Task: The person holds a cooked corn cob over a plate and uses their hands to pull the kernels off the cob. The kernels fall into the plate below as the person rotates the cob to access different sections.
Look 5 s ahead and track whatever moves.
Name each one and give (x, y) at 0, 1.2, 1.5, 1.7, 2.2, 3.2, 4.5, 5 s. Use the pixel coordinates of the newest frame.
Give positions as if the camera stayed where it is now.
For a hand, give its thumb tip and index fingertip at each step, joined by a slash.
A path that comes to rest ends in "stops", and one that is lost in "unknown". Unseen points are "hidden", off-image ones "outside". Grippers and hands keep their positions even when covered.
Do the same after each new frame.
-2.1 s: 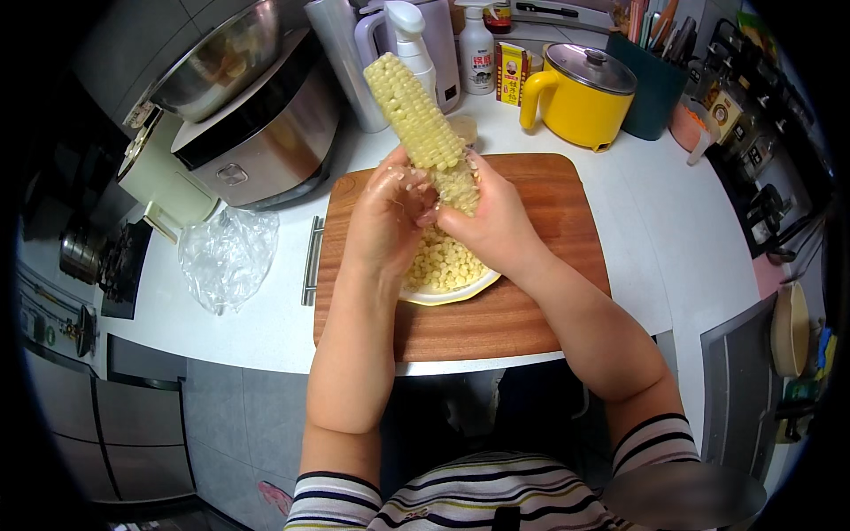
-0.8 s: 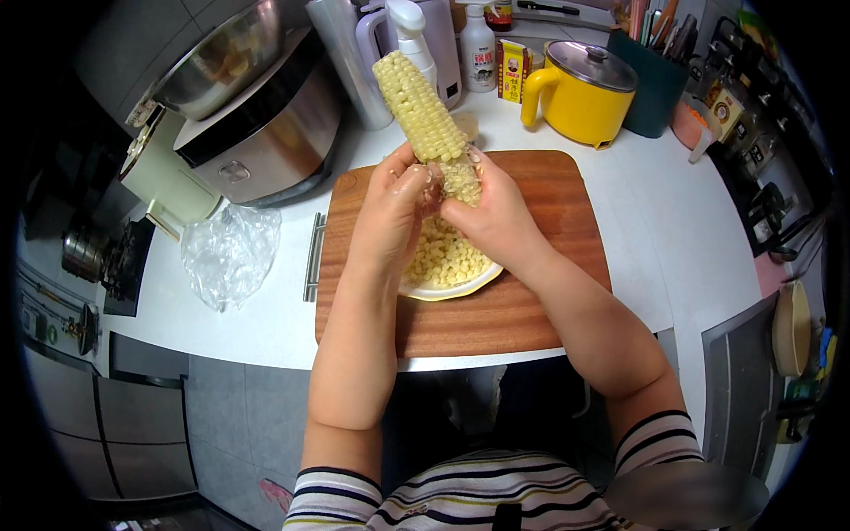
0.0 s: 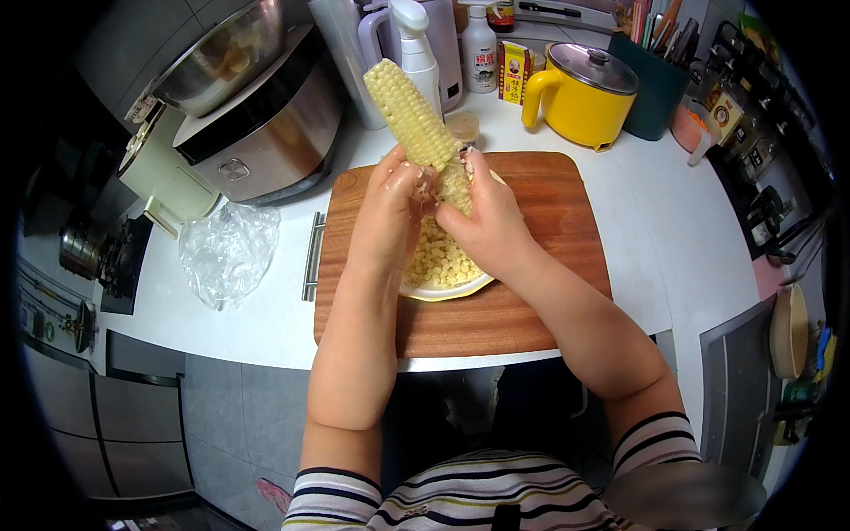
left hand: (418, 166)/(431, 141) (439, 172)/(444, 141) (444, 170)/(445, 141) (441, 169)/(446, 138) (422, 171)/(441, 135) (425, 166)/(437, 136) (423, 156)/(432, 136) (426, 165)/(429, 137)

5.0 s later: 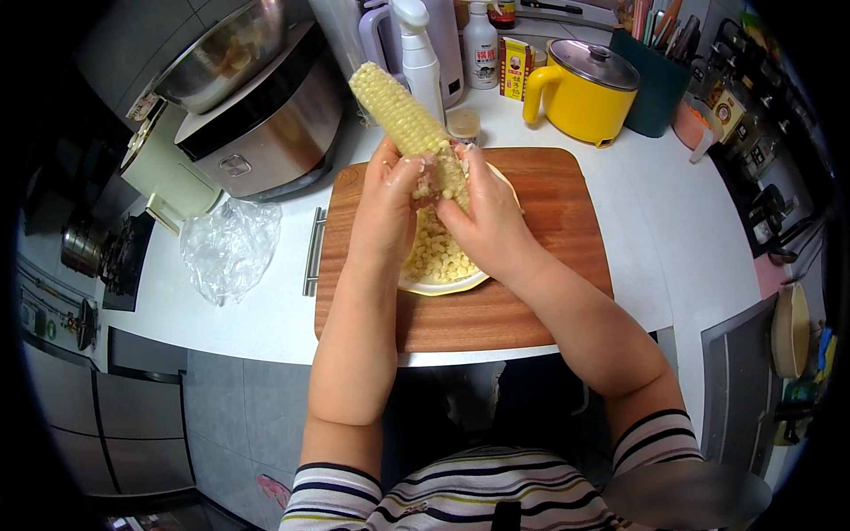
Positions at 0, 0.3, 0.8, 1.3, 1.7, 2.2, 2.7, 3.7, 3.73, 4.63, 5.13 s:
pale yellow corn cob: (414, 133) (417, 135) (441, 120) (428, 128) stops

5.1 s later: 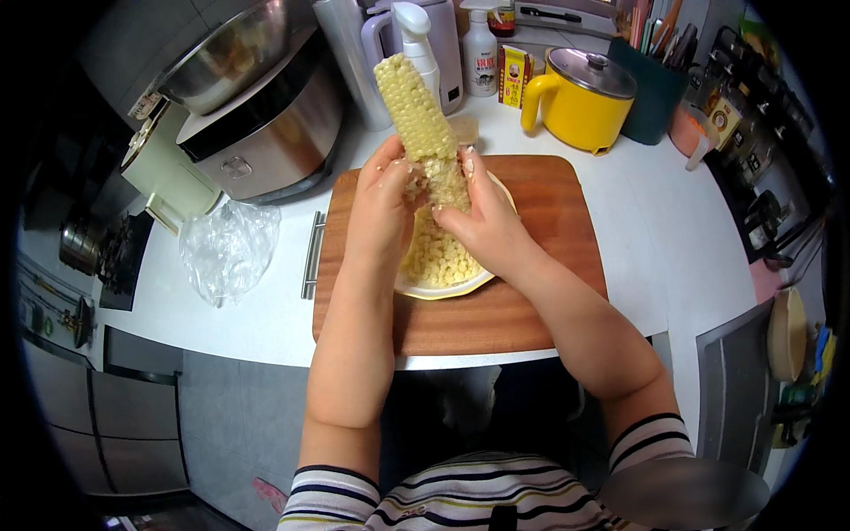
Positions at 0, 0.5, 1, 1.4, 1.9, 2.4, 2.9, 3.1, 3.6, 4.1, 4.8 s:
pale yellow corn cob: (426, 134) (440, 124) (438, 134) (441, 130) (438, 131) (436, 134) (441, 130) (442, 130) (444, 130) (441, 132) (437, 133)
left hand: (413, 163)/(432, 132) (419, 147)/(433, 138) (432, 157)/(441, 130) (434, 147)/(446, 131) (425, 153)/(440, 126) (438, 152)/(438, 124) (432, 158)/(436, 120) (438, 156)/(443, 122) (437, 156)/(441, 126) (437, 164)/(437, 128) (431, 160)/(433, 128)

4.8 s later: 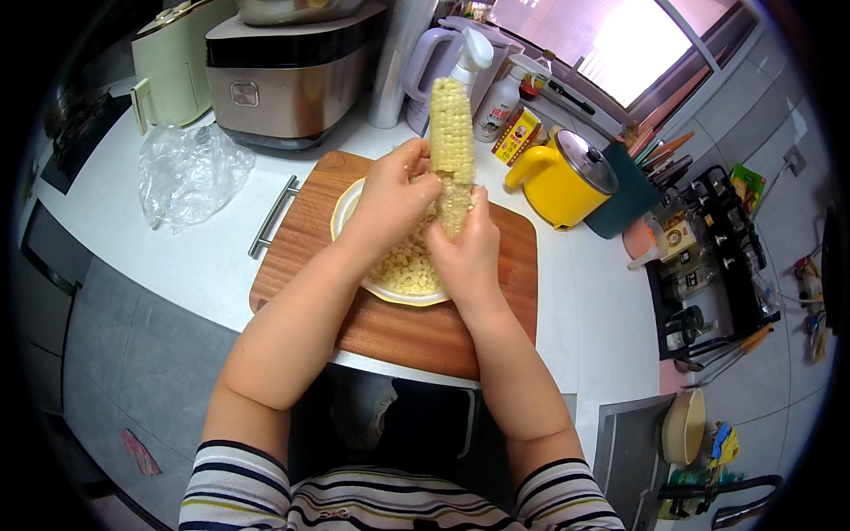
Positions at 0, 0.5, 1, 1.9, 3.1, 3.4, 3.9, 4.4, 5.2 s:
pale yellow corn cob: (453, 157) (461, 155) (464, 151) (474, 156) (468, 158) (458, 158) (469, 162) (467, 159) (455, 163)
left hand: (440, 177)/(451, 150) (452, 180)/(455, 150) (436, 165)/(448, 150) (460, 171)/(463, 163) (451, 181)/(451, 168) (439, 176)/(443, 168) (450, 175)/(448, 169) (439, 171)/(444, 162) (437, 181)/(441, 158)
right hand: (436, 218)/(456, 186) (439, 213)/(461, 182) (452, 210)/(464, 176) (444, 209)/(455, 180) (439, 215)/(447, 183) (433, 216)/(442, 190) (444, 224)/(445, 206) (440, 214)/(450, 186) (437, 217)/(455, 191)

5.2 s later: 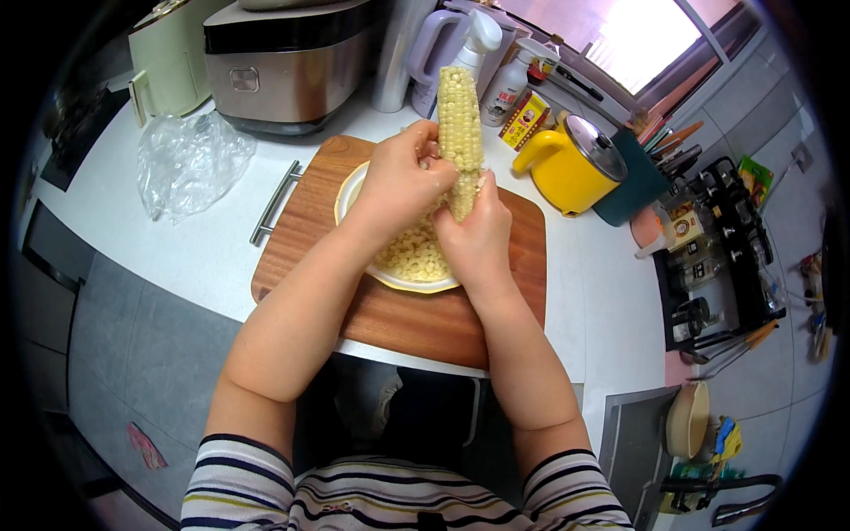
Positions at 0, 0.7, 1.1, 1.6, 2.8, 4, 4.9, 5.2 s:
left hand: (443, 164)/(446, 140) (444, 155)/(454, 138) (451, 156)/(461, 140) (453, 153)/(463, 137) (450, 155)/(462, 134) (451, 162)/(452, 135) (448, 157)/(457, 138) (448, 157)/(460, 137)

